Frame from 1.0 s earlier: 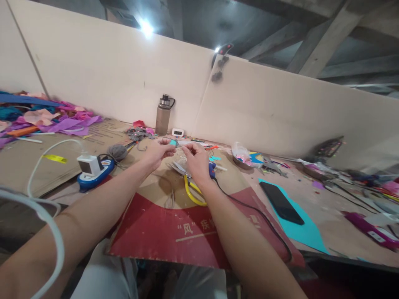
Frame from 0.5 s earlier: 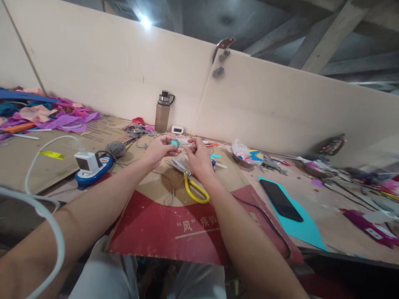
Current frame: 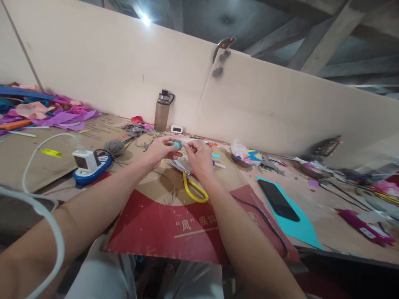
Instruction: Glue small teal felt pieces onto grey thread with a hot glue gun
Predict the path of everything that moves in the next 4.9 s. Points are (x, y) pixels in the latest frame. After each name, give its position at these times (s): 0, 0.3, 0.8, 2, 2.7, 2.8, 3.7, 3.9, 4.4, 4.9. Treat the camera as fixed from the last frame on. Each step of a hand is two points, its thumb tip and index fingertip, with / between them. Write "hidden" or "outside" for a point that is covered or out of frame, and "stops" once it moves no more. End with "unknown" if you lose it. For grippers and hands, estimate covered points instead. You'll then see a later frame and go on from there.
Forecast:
small teal felt piece with grey thread: (177, 145) (178, 145) (179, 145) (181, 148) (178, 148) (178, 148) (180, 151) (181, 151) stops
left hand: (181, 148)/(180, 142) (183, 149)/(183, 141) (185, 149)/(185, 147) (184, 148)/(183, 147) (181, 145)/(179, 146) (181, 144)/(178, 146) (183, 146)/(182, 149) stops

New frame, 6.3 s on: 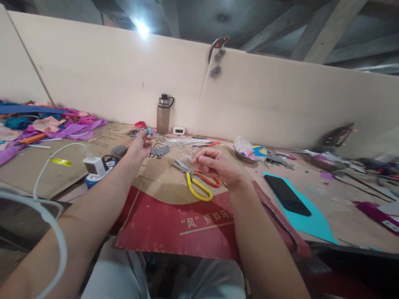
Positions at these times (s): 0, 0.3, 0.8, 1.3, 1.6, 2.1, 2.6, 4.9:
small teal felt piece with grey thread: (149, 131) (146, 128) (142, 126) (140, 124) (144, 123) (162, 131) (167, 136) (178, 142)
blue hot glue gun: (213, 162) (213, 162) (213, 162) (213, 162) (213, 162) (213, 162) (213, 162) (218, 140)
left hand: (148, 129)/(145, 132) (144, 128)/(141, 130) (141, 125)/(140, 126) (138, 123)/(138, 124) (142, 121)/(142, 122) (159, 129)/(159, 131) (165, 134)/(164, 135) (177, 139)/(176, 141)
right hand: (199, 159)/(195, 162) (203, 177)/(194, 174) (228, 180)/(218, 163) (288, 174)/(254, 160) (221, 198)/(212, 194) (200, 161)/(207, 166) (195, 186)/(190, 182) (211, 153)/(210, 147)

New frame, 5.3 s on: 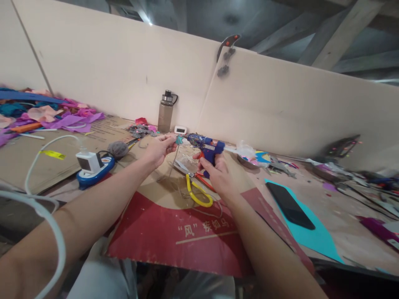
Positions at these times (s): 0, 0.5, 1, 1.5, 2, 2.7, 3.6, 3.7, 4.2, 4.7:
small teal felt piece with grey thread: (179, 140) (181, 142) (182, 142) (181, 142) (181, 142) (180, 142) (182, 140) (183, 141) (181, 141) (184, 147)
blue hot glue gun: (208, 147) (205, 149) (205, 148) (205, 148) (205, 148) (206, 149) (216, 165) (223, 169) stops
left hand: (178, 137)/(177, 139) (181, 138)/(177, 140) (182, 139)/(178, 141) (181, 138)/(179, 141) (181, 138)/(179, 141) (180, 139)/(179, 141) (179, 139)/(179, 138) (181, 140)/(180, 139) (180, 139)/(179, 141) (184, 144)/(184, 146)
right hand: (202, 157)/(198, 156) (199, 158)/(197, 158) (199, 159)/(198, 159) (198, 159)/(198, 158) (198, 159)/(198, 159) (199, 159)/(198, 160) (220, 161)/(225, 163) (216, 153)/(218, 155) (185, 144)/(188, 143) (188, 144)/(191, 147)

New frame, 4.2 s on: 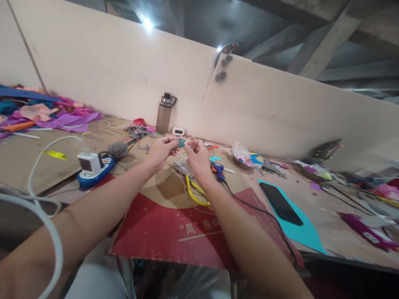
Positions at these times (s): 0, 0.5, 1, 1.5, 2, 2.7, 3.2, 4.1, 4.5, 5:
small teal felt piece with grey thread: (181, 143) (184, 149) (188, 150) (189, 151) (188, 151) (186, 152) (190, 150) (189, 153) (189, 153) (185, 157)
left hand: (181, 142)/(179, 143) (184, 146)/(184, 148) (189, 148)/(189, 149) (190, 154)/(188, 155) (189, 148)/(189, 149) (190, 150)/(187, 152) (191, 153)/(189, 153) (190, 160)/(191, 157) (184, 149)/(186, 150) (189, 149)/(187, 154)

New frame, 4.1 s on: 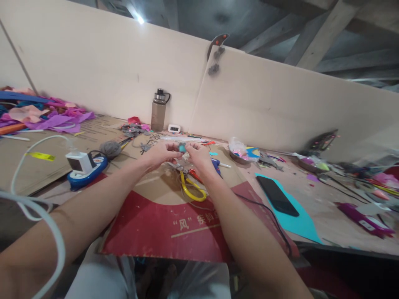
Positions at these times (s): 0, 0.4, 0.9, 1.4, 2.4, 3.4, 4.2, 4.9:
left hand: (183, 156)/(184, 153) (177, 145)/(179, 146) (182, 145)/(181, 150) (181, 149)/(180, 151) (180, 153)/(180, 153) (178, 148)/(176, 148) (177, 147)/(176, 147) (181, 149)/(180, 150)

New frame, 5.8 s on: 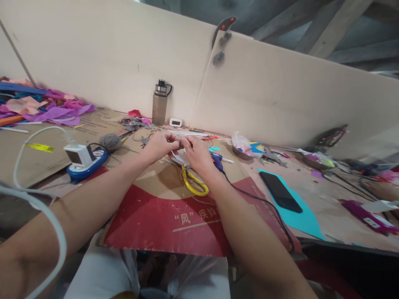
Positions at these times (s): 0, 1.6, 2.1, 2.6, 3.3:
small teal felt piece with grey thread: (181, 145) (171, 133) (169, 139) (166, 135) (169, 135)
blue hot glue gun: (216, 159) (208, 153) (206, 131) (198, 132) (192, 135)
left hand: (180, 145)/(180, 145) (171, 134)/(169, 132) (172, 138)/(168, 138) (168, 134)/(166, 136) (170, 134)/(168, 137)
right hand: (182, 138)/(182, 147) (210, 160)/(212, 162) (200, 141)/(202, 133) (195, 142)/(194, 139) (191, 147)/(190, 138)

